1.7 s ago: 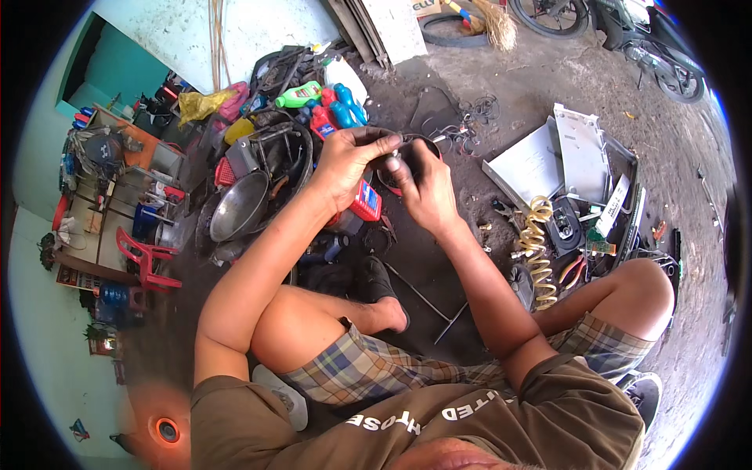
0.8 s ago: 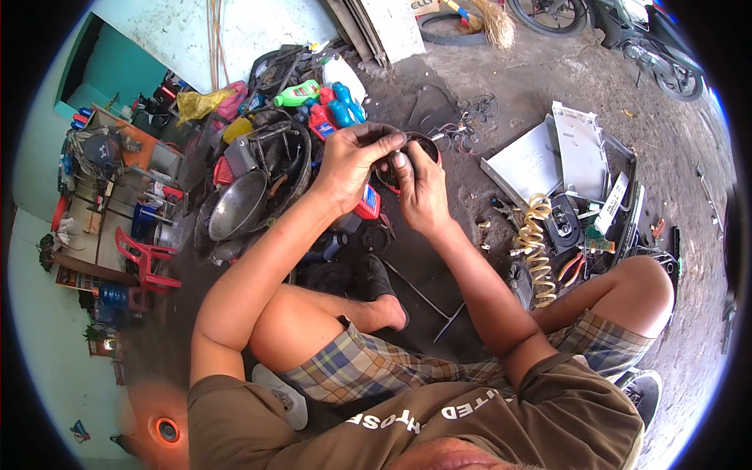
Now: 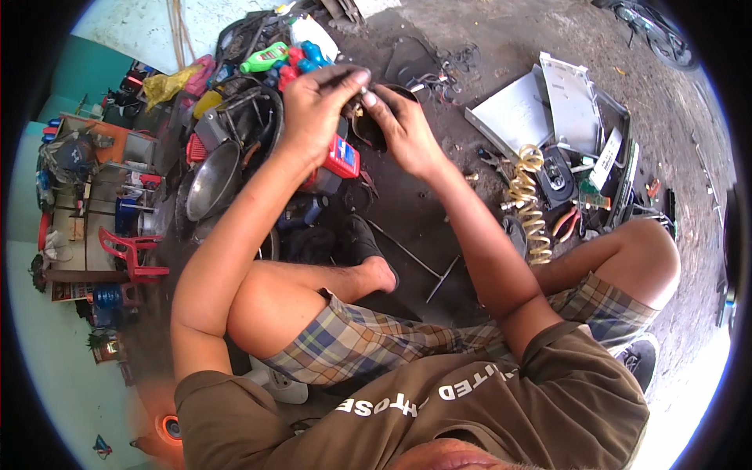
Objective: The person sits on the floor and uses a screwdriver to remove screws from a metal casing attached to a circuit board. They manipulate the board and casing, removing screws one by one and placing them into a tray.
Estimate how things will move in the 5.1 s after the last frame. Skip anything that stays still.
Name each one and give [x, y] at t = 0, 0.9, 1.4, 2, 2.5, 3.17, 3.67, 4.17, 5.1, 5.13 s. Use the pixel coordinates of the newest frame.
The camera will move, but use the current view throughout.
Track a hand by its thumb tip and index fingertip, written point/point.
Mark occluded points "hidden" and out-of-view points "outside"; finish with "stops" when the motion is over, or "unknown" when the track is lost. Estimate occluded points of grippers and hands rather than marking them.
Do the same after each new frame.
small brass bolt fitting: [362, 94] [435, 158] [448, 171] [452, 172] [442, 181] stops
gray metal casing cover: [511, 115] [511, 115] [511, 115] [511, 115] [511, 115] [511, 115] [511, 115] [515, 83] [519, 86] [522, 88]
gray metal base plate: [570, 103] [570, 103] [570, 103] [570, 103] [570, 103] [570, 103] [570, 89] [562, 85] [535, 58] [539, 60]
white perforated metal strip: [606, 159] [606, 159] [606, 159] [606, 159] [606, 159] [606, 159] [606, 159] [599, 107] [584, 110] [584, 110]
left hand: [361, 75]/[365, 75] [381, 147]/[377, 136] [383, 157]/[378, 153] [432, 188]/[437, 173] [448, 178]/[453, 163] [439, 190]/[446, 178] [478, 158]/[487, 138] [487, 152]/[487, 147] [517, 112]/[516, 106] [516, 117]/[516, 111]
right hand: [366, 97]/[369, 108] [479, 171]/[484, 168] [444, 170]/[458, 178] [446, 177]/[451, 174] [466, 145]/[465, 139] [513, 136]/[523, 135] [578, 144]/[576, 155] [575, 126]/[571, 125] [561, 118]/[557, 120] [567, 122]/[566, 125]

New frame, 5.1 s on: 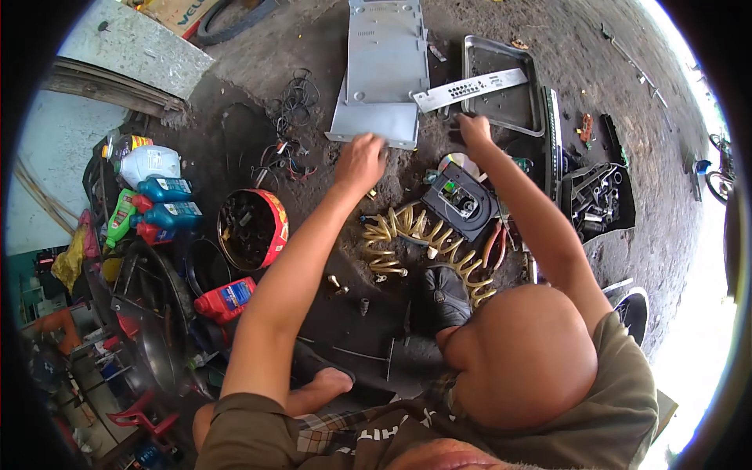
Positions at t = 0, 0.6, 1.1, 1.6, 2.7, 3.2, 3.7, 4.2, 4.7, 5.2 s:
gray metal base plate: [387, 51] [423, 32] stops
white perforated metal strip: [471, 89] [477, 84] [398, 88] [398, 88] [398, 88] [398, 88] [398, 88] [398, 88] hidden hidden
long panel with green circuit board: [553, 147] [553, 147] [553, 147] [550, 145] [467, 54] [537, 128] [531, 148] [425, 146] [453, 165] [455, 172]
black disc drive mechanism: [459, 200] [459, 200] [459, 200] [459, 200] [470, 225] [463, 260] [433, 281] [450, 301] [461, 277] [461, 277]
left hand: [384, 153]/[381, 144] [327, 328]/[330, 313] [320, 311]/[325, 286] [319, 319]/[322, 292] [293, 336]/[277, 278] [240, 209]/[237, 123] unknown
right hand: [452, 113]/[453, 114] [429, 91]/[435, 85] [426, 97]/[435, 88] [543, 156]/[560, 146] [541, 127]/[542, 68] [521, 120]/[492, 30] [528, 99]/[462, 27] [489, 124]/[486, 100] [401, 332]/[404, 322] [400, 325]/[407, 313]

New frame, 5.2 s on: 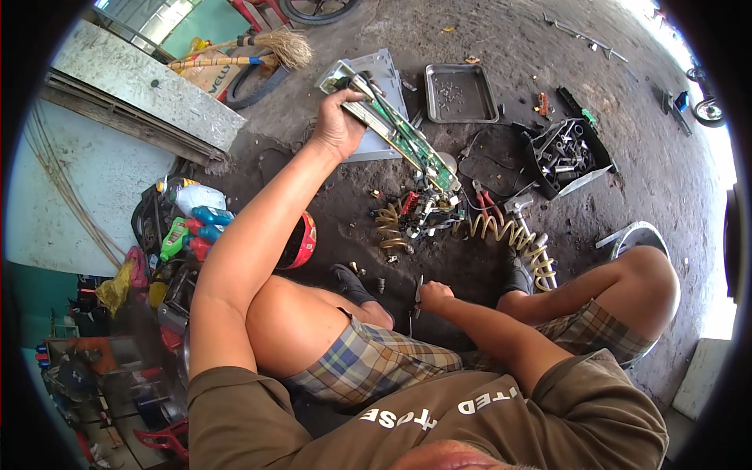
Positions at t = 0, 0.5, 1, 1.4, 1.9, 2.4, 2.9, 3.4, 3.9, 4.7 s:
long panel with green circuit board: [395, 129] [400, 131] [401, 132] [410, 138] [411, 139] [414, 138] [416, 139] [414, 137] [415, 145] [417, 148]
black-handled scissors: [419, 291] [417, 290] [424, 224] [430, 97] [421, 106] [423, 104] [423, 102] [422, 95] [407, 93] [412, 90]
left hand: [359, 91]/[370, 83] [372, 95]/[378, 89] [375, 98]/[382, 88] [387, 101]/[386, 91] [389, 105]/[384, 88] [393, 105]/[390, 88] [395, 120]/[389, 88] [390, 123]/[392, 88] stops
right hand: [420, 307]/[426, 297] [417, 309]/[422, 302] [423, 232]/[431, 224] [442, 109]/[440, 97] [434, 119]/[427, 107] [432, 117]/[423, 104] [426, 110]/[432, 113] [429, 107]/[434, 105] [431, 104]/[426, 96] [405, 92]/[432, 90]

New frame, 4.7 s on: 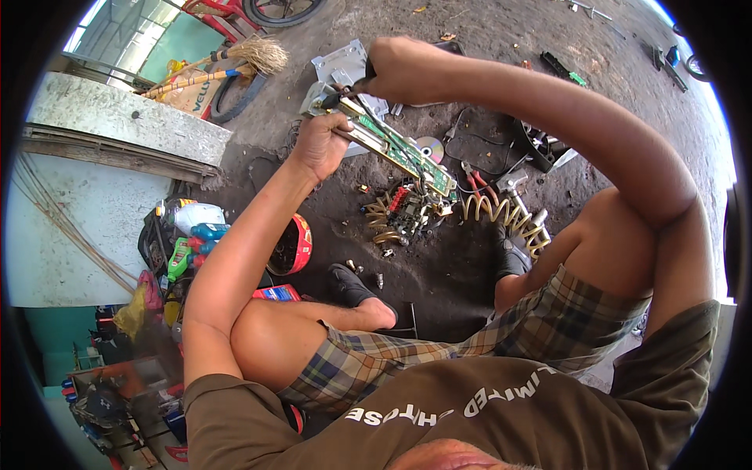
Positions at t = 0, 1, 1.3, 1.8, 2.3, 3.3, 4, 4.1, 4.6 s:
long panel with green circuit board: [383, 143] [391, 163] [388, 162] [378, 142] [380, 140] [355, 153] [359, 146] [361, 141] [362, 139]
black-handled scissors: [356, 88] [359, 106] [351, 107] [365, 98] [359, 98] [383, 146] [371, 126] [372, 117] [369, 98]
left hand: [347, 124]/[347, 88] [358, 138]/[361, 108] [350, 136]/[354, 113] [346, 127]/[347, 91] [347, 122]/[344, 94] [356, 157]/[349, 129] [354, 151]/[346, 120] [349, 144]/[340, 107] [342, 130]/[332, 91]
right hand: [352, 91]/[384, 82] [390, 104]/[384, 101] [384, 111]/[382, 104] [376, 108]/[393, 104] [372, 107]/[386, 100] [381, 150]/[395, 163] [404, 145]/[401, 135] [398, 129]/[403, 123] [368, 103]/[377, 107]

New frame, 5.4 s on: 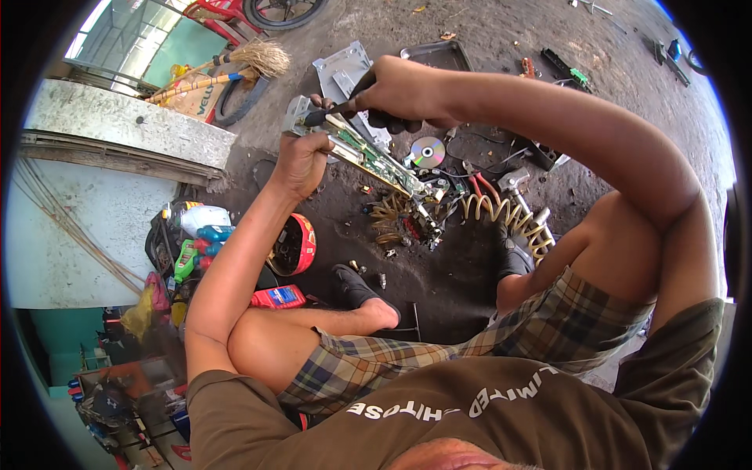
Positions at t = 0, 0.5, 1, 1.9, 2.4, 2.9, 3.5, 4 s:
black-handled scissors: [351, 105] [346, 104] [340, 99] [324, 104] [351, 96] [346, 97] [355, 98] [333, 97]
left hand: [328, 140]/[321, 101] [327, 140]/[322, 99] [324, 138]/[318, 100] [321, 138]/[316, 101] [323, 137]/[317, 98] [328, 134]/[324, 94] [331, 127]/[321, 96] [330, 118]/[317, 96]
right hand: [352, 112]/[355, 118] [361, 109]/[360, 105] [347, 103]/[358, 99] [356, 97]/[352, 95] [341, 82]/[354, 92] [358, 99]/[362, 92] [357, 106]/[367, 94] [357, 100]/[360, 93]

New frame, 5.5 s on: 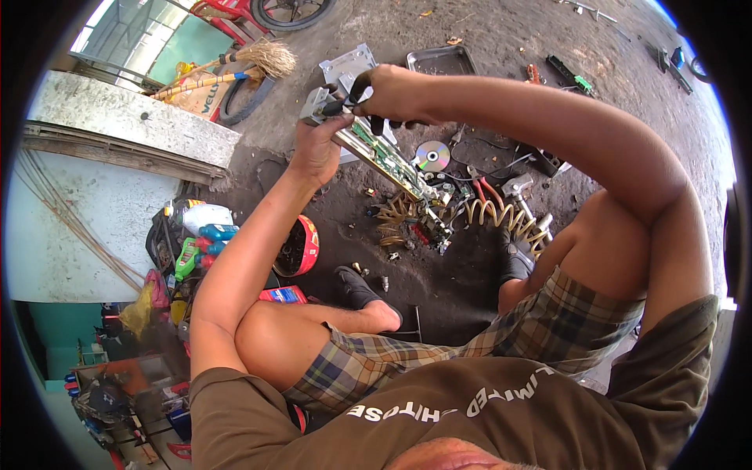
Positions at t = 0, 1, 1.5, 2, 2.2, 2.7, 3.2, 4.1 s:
long panel with green circuit board: [375, 148] [379, 144] [378, 143] [378, 143] [378, 145] [377, 144] [393, 129] [413, 126]
black-handled scissors: [355, 103] [360, 96] [363, 93] [365, 91] [365, 93] [368, 93] [406, 79] hidden
left hand: [347, 117]/[340, 95] [363, 117]/[354, 89] [365, 118]/[353, 89] [366, 118]/[353, 89] [367, 119]/[354, 89] [366, 118]/[353, 90] [396, 125]/[369, 79] [413, 89]/[403, 68]
right hand: [361, 116]/[359, 108] [368, 105]/[361, 90] [367, 105]/[369, 95] [365, 103]/[364, 91] [366, 105]/[365, 93] [368, 105]/[365, 92] [402, 84]/[391, 73] [409, 80]/[402, 68]

